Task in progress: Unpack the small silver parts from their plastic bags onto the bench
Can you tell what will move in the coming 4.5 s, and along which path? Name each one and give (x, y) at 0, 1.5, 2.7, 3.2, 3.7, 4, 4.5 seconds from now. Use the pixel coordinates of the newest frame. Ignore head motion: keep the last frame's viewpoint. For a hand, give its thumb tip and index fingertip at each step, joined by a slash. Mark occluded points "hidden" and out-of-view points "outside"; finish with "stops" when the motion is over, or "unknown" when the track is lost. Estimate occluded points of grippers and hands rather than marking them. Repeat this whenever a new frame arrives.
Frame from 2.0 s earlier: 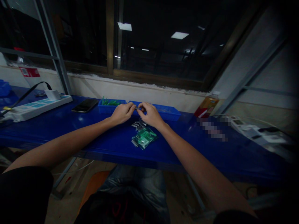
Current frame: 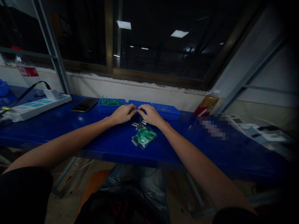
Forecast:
left hand: (136, 111)/(136, 110) (135, 108)/(135, 110) (137, 108)/(137, 105) (136, 107)/(136, 105) (135, 106)/(135, 107) (137, 108)/(137, 104) (135, 106)/(135, 107)

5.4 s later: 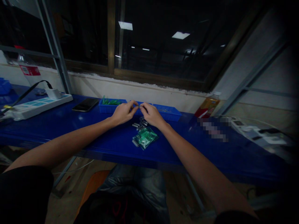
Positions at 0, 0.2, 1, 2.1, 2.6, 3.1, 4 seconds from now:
small silver part in clear wrap: (139, 106) (138, 106) (155, 108) hidden hidden hidden hidden
small silver part in clear wrap: hidden hidden hidden (132, 119) (137, 113) (139, 111) (139, 109)
left hand: (138, 108)/(138, 105) (137, 106)/(137, 107) (134, 121)/(135, 121) (133, 122)/(134, 121) (135, 113)/(136, 113) (137, 112)/(138, 110) (137, 111)/(137, 107)
right hand: (140, 107)/(139, 109) (139, 109)/(138, 108) (151, 107)/(152, 107) (153, 107)/(152, 107) (140, 116)/(138, 113) (141, 113)/(140, 111) (140, 110)/(139, 111)

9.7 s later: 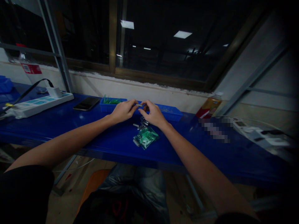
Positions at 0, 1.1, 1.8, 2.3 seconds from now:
small silver part in clear wrap: (141, 105) (141, 105) (141, 105) (147, 104)
left hand: (138, 106)/(137, 105) (139, 107)/(139, 104) (139, 108)/(139, 104) (137, 117)/(134, 118)
right hand: (140, 109)/(140, 105) (142, 107)/(140, 106) (142, 106)/(141, 108) (148, 105)/(148, 106)

